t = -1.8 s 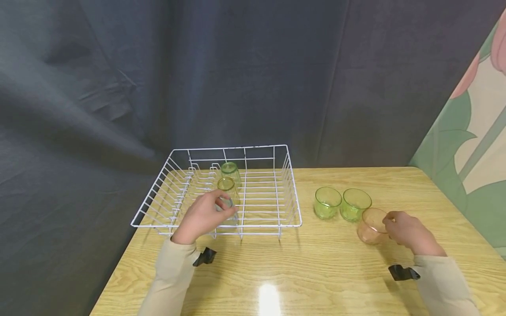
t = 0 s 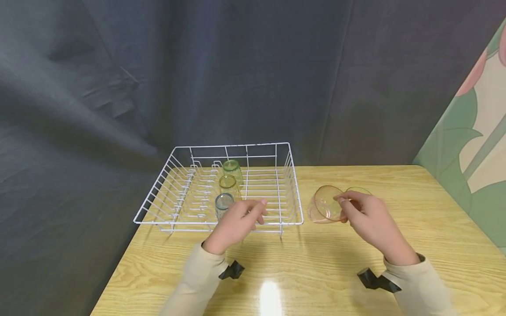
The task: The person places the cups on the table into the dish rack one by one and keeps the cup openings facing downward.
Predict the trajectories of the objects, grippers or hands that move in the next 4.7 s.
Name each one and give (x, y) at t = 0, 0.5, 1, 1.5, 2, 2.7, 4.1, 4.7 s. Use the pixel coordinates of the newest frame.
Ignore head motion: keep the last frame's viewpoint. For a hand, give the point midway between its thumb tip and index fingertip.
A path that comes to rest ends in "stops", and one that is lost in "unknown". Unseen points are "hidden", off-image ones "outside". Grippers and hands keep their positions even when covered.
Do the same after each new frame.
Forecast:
pink glass cup: (327, 205) (300, 214) (289, 219) (291, 220) (291, 220) (288, 218) (287, 223) (278, 206)
left hand: (273, 207) (283, 213) (281, 215) (281, 216) (287, 217) (287, 212) (289, 214) (284, 200)
right hand: (343, 198) (315, 207) (305, 211) (308, 204) (306, 207) (301, 213) (296, 221) (301, 213)

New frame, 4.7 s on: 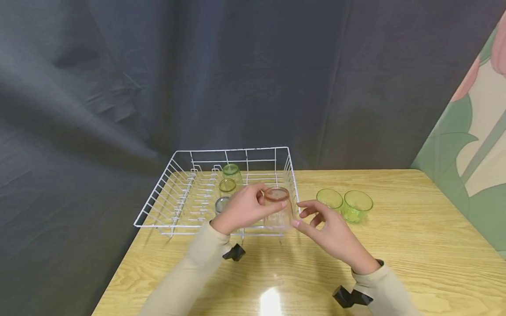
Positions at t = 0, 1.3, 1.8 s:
pink glass cup: (277, 209) (257, 180) (256, 179)
left hand: (283, 202) (263, 176) (264, 176)
right hand: (300, 215) (297, 223) (297, 225)

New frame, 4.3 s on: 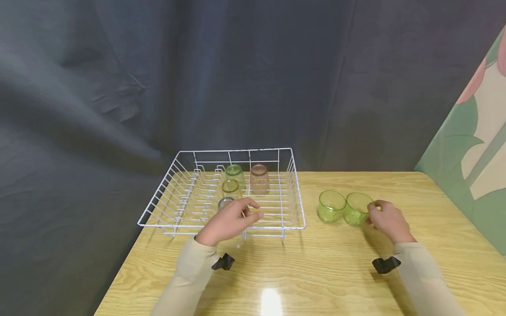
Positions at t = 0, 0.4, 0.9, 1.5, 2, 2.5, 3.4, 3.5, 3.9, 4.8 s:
green glass cup: (357, 209) (362, 201) (355, 192) (318, 202) (298, 212) (296, 214) (291, 215) (292, 215) (290, 216) (290, 223)
left hand: (268, 211) (272, 212) (277, 213) (292, 212) (288, 214) (287, 213) (286, 213) (286, 213) (288, 217) (292, 219)
right hand: (376, 204) (382, 196) (373, 188) (333, 196) (313, 206) (315, 200) (309, 204) (308, 206) (306, 207) (303, 216)

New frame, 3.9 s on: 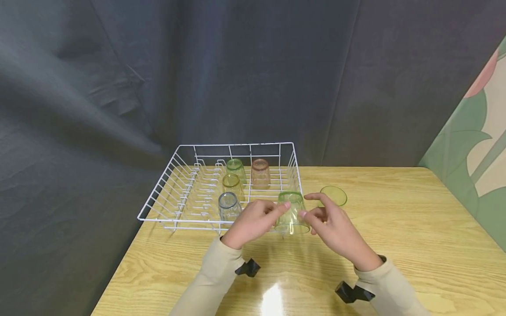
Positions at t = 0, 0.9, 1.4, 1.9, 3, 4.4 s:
green glass cup: (291, 213) (291, 220) (291, 217) (290, 219) (265, 188) (260, 189)
left hand: (289, 214) (293, 216) (295, 213) (297, 212) (271, 187) (265, 187)
right hand: (307, 204) (304, 212) (301, 214) (301, 215) (306, 221) (314, 221)

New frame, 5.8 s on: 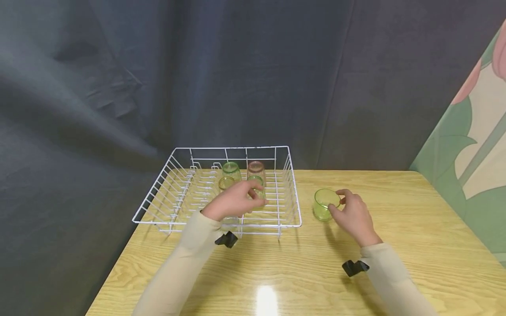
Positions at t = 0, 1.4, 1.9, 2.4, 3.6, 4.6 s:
green glass cup: (325, 205) (325, 206) (324, 206) (323, 207) (322, 194) (297, 211)
left hand: (271, 196) (260, 218) (262, 221) (261, 221) (273, 218) (283, 215)
right hand: (339, 198) (339, 203) (340, 202) (338, 203) (337, 193) (311, 206)

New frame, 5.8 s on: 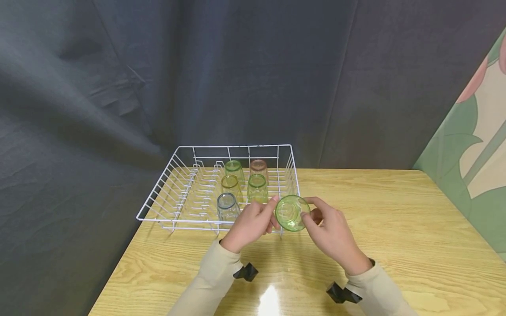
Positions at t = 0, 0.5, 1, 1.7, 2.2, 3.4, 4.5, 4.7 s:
green glass cup: (293, 213) (294, 216) (293, 218) (290, 215) (290, 216) (291, 221) (279, 212) (271, 202)
left hand: (283, 213) (284, 216) (286, 222) (284, 219) (290, 221) (291, 213) (285, 201) (277, 192)

